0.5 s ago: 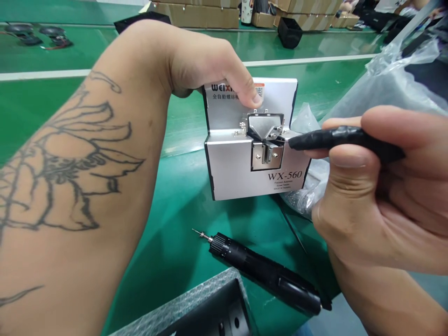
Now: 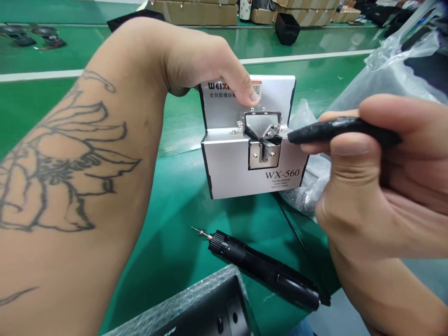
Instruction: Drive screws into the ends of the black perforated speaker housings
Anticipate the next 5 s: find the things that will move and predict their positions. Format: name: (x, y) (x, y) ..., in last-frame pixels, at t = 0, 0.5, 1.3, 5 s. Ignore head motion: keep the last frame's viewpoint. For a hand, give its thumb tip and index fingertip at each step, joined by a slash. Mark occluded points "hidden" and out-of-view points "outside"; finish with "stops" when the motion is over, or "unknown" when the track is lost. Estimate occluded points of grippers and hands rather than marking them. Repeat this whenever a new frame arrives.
silver screw feeder box: (253, 136) (252, 133) (259, 118) (262, 139)
small black hand screwdriver: hidden (322, 141) (290, 169) (345, 160)

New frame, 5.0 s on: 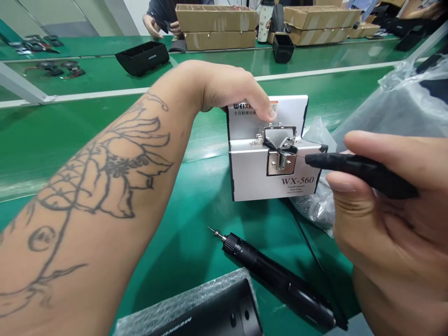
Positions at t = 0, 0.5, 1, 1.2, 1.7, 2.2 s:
silver screw feeder box: (273, 147) (270, 147) (268, 141) (269, 137) (269, 127) (269, 126)
small black hand screwdriver: (354, 168) (383, 178) (346, 193) (332, 194) (318, 202) (317, 207)
left hand: (274, 121)/(268, 117) (270, 116)/(271, 110) (264, 125)/(274, 92) (265, 128)/(275, 88) (273, 135)/(283, 87) (271, 133)/(284, 83)
right hand: (333, 187)/(359, 125) (357, 196)/(385, 159) (349, 206)/(360, 186) (339, 211)/(342, 195) (323, 211)/(318, 201) (322, 219)/(319, 208)

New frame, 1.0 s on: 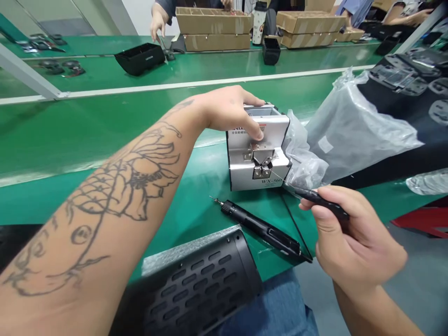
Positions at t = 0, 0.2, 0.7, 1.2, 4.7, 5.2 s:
silver screw feeder box: (258, 149) (258, 146) (259, 139) (260, 137) (252, 141) (252, 141)
small black hand screwdriver: (311, 197) (304, 197) (295, 202) (295, 207) hidden (323, 209)
left hand: (254, 137)/(264, 105) (255, 138)/(264, 102) (261, 145)/(271, 102) (260, 143)/(272, 99) outside (90, 301)/(95, 301)
right hand: (314, 207)/(319, 192) (309, 210)/(310, 198) (299, 210)/(296, 202) (298, 216)/(296, 207) unknown

